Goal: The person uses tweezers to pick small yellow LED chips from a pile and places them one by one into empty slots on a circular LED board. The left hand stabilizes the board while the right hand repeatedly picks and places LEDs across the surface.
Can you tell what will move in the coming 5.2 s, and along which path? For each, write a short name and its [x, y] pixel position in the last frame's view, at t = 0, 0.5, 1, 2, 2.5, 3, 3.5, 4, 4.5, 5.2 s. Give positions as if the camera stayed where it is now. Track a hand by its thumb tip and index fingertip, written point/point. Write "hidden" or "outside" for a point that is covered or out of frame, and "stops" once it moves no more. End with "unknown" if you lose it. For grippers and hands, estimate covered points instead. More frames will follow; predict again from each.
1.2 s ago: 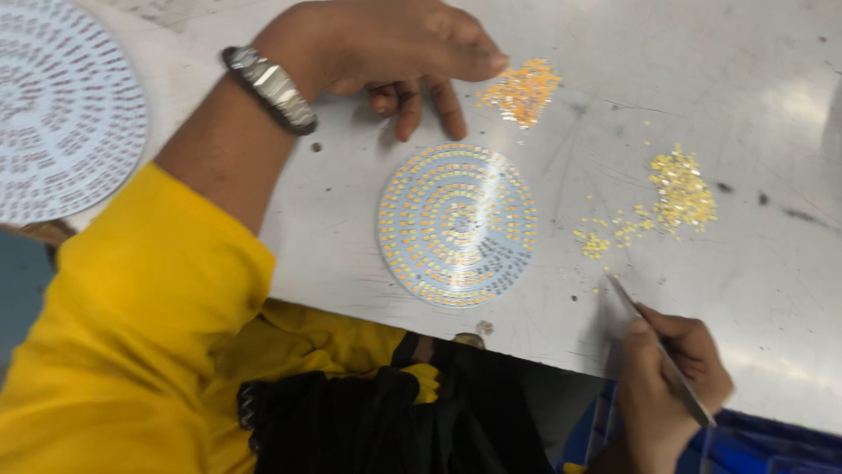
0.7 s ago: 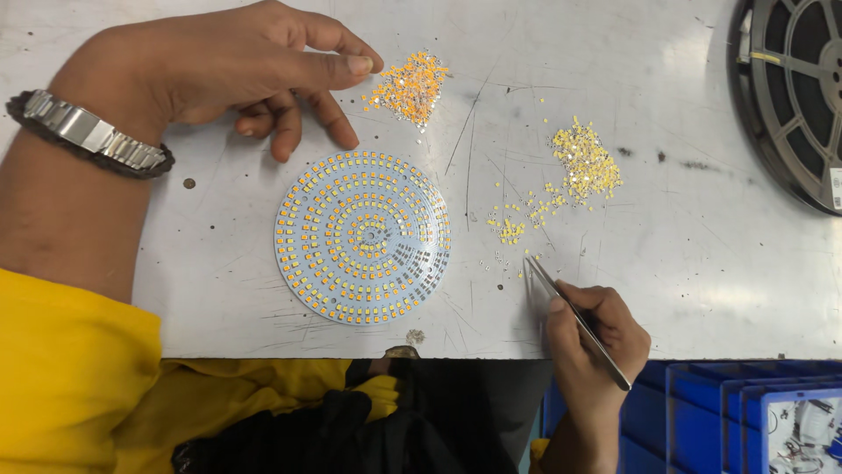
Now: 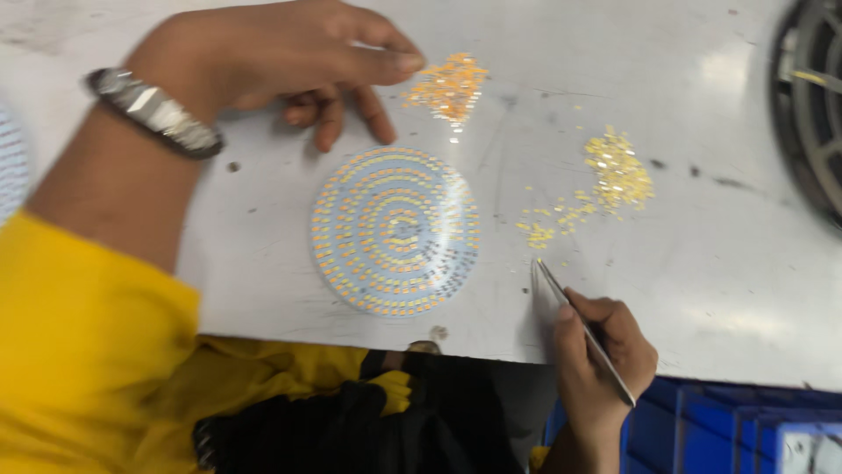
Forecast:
metal tweezers: [587, 333] [496, 339] [593, 340] [584, 355] [594, 353] [513, 354] [595, 327] [617, 335] [606, 339] [608, 336]
small yellow LED chip: [537, 261] [433, 272] hidden hidden hidden hidden hidden hidden hidden hidden
small yellow LED chip: [542, 282] [542, 282] [542, 282] [542, 282] [532, 289] [433, 293] hidden hidden hidden hidden
right hand: [564, 305]/[567, 299] [465, 309]/[476, 303] [571, 314]/[574, 305] [560, 333]/[568, 321] [565, 326]/[570, 322] [484, 322]/[494, 315] [573, 303]/[574, 296] [597, 309]/[601, 302] [584, 315]/[587, 305] [587, 311]/[593, 301]

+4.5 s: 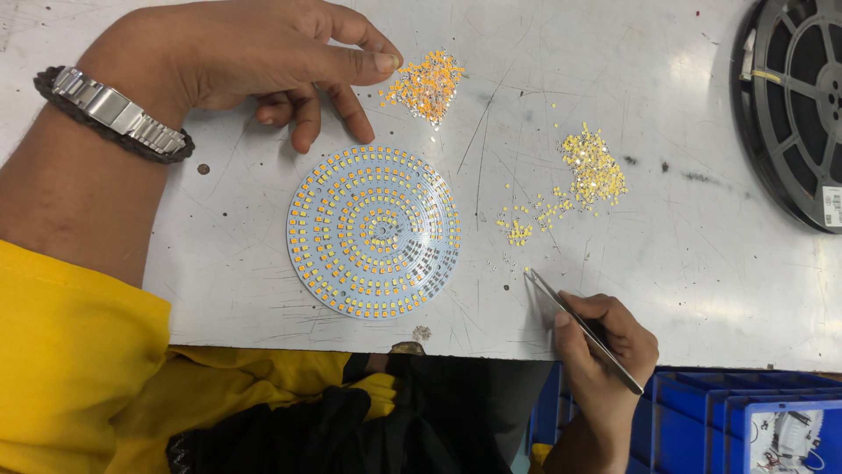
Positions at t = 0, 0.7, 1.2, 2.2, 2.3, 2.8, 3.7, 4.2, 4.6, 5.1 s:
metal tweezers: [585, 332] [588, 329] [518, 324] [515, 313] [540, 314] [563, 324] [615, 326] [568, 297] [558, 363] [640, 274]
round LED board with yellow and orange chips: [374, 232] [374, 232] [374, 232] [374, 232] [374, 232] [376, 229] [399, 223] [382, 216] [379, 227] [379, 227]
small yellow LED chip: [528, 271] [532, 265] [428, 273] [411, 273] hidden hidden hidden hidden hidden hidden
left hand: [389, 74]/[383, 78] [387, 75]/[378, 68] [398, 64]/[395, 64] [402, 64]/[397, 54] [401, 62]/[398, 56] [384, 53]/[362, 77] [440, 60]/[431, 91] [405, 38]/[403, 76] [396, 52]/[400, 91] [391, 78]/[393, 86]
right hand: [564, 309]/[567, 299] [567, 305]/[572, 295] [493, 303]/[497, 294] [488, 296]/[489, 285] [511, 295]/[511, 288] [588, 340]/[565, 342] [614, 326]/[604, 308] [582, 305]/[562, 273] [535, 340]/[540, 334] [623, 259]/[624, 258]

